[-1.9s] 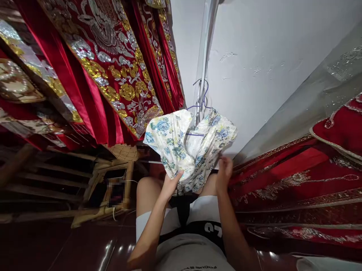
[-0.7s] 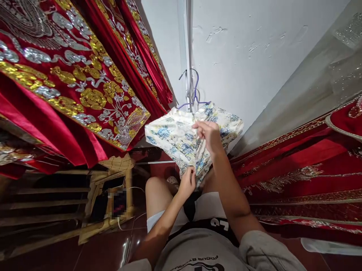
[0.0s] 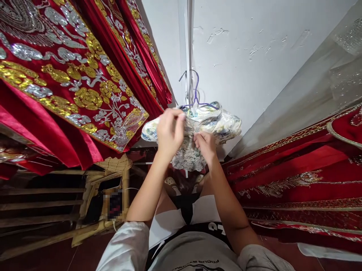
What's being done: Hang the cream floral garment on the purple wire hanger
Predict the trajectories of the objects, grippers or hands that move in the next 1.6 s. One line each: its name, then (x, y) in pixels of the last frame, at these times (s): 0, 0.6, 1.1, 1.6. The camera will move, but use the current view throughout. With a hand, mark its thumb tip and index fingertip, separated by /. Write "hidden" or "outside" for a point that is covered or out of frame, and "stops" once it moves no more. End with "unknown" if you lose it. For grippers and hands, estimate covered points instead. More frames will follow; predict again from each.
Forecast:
cream floral garment: (191, 135) (193, 147) (195, 167) (192, 164)
left hand: (179, 114)/(180, 118) (165, 151)/(166, 150) (193, 159)/(192, 145) (178, 166)/(171, 171)
right hand: (195, 134)/(195, 143) (194, 165)/(195, 172) (205, 151)/(193, 157) (204, 139)/(206, 137)

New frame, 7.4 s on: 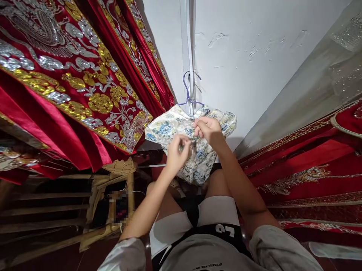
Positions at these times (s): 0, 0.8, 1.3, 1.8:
cream floral garment: (191, 142) (196, 139) (203, 155) (196, 160)
left hand: (189, 142)/(188, 142) (163, 148)/(166, 148) (197, 146)/(198, 149) (185, 167)/(178, 173)
right hand: (193, 119)/(193, 128) (197, 155)/(198, 162) (210, 145)/(197, 154) (204, 130)/(200, 124)

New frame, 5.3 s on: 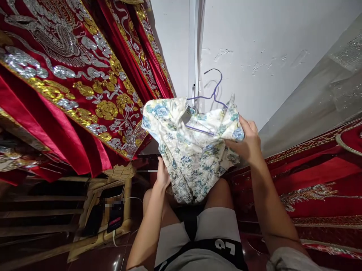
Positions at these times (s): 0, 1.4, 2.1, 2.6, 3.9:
cream floral garment: (191, 149) (196, 148) (199, 151) (193, 148) (191, 166)
purple wire hanger: (208, 113) (202, 123) stops
left hand: (166, 156)/(176, 153) (196, 176)/(198, 178) (201, 136)/(202, 134) (146, 146)/(147, 143) (163, 170)/(159, 176)
right hand: (225, 140)/(234, 115) (198, 161)/(199, 171) (203, 134)/(200, 143) (198, 165)/(197, 173) (205, 140)/(208, 143)

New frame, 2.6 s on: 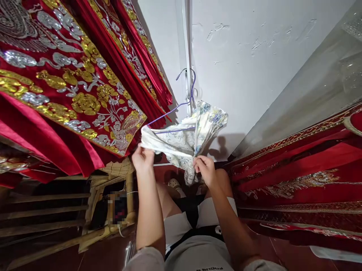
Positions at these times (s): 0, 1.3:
cream floral garment: (189, 141) (188, 159)
left hand: (141, 141)/(142, 138) (160, 164)/(156, 171)
right hand: (195, 158)/(195, 166) (202, 132)/(205, 135)

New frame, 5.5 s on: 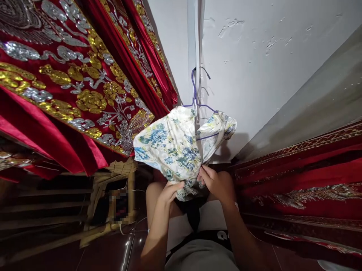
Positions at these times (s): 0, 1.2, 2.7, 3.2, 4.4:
cream floral garment: (182, 149) (199, 142) (210, 142) (202, 169) (181, 167)
left hand: (184, 178)/(184, 167) (202, 180)/(203, 181) unknown
right hand: (199, 168)/(200, 178) (203, 147)/(203, 156) (206, 170)/(207, 177) (204, 155)/(197, 169) (205, 134)/(204, 136)

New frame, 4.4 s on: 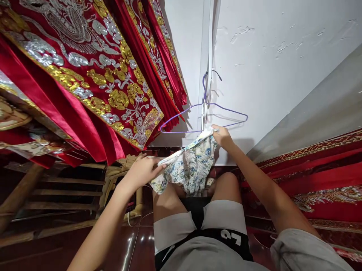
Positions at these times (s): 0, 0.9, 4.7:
cream floral garment: (189, 163) (202, 156) (198, 142)
purple wire hanger: (204, 116) (219, 121) hidden
left hand: (165, 164)/(162, 168) (181, 130)/(180, 131) unknown
right hand: (213, 133)/(212, 135) (222, 145)/(224, 148) (228, 176)/(216, 178)

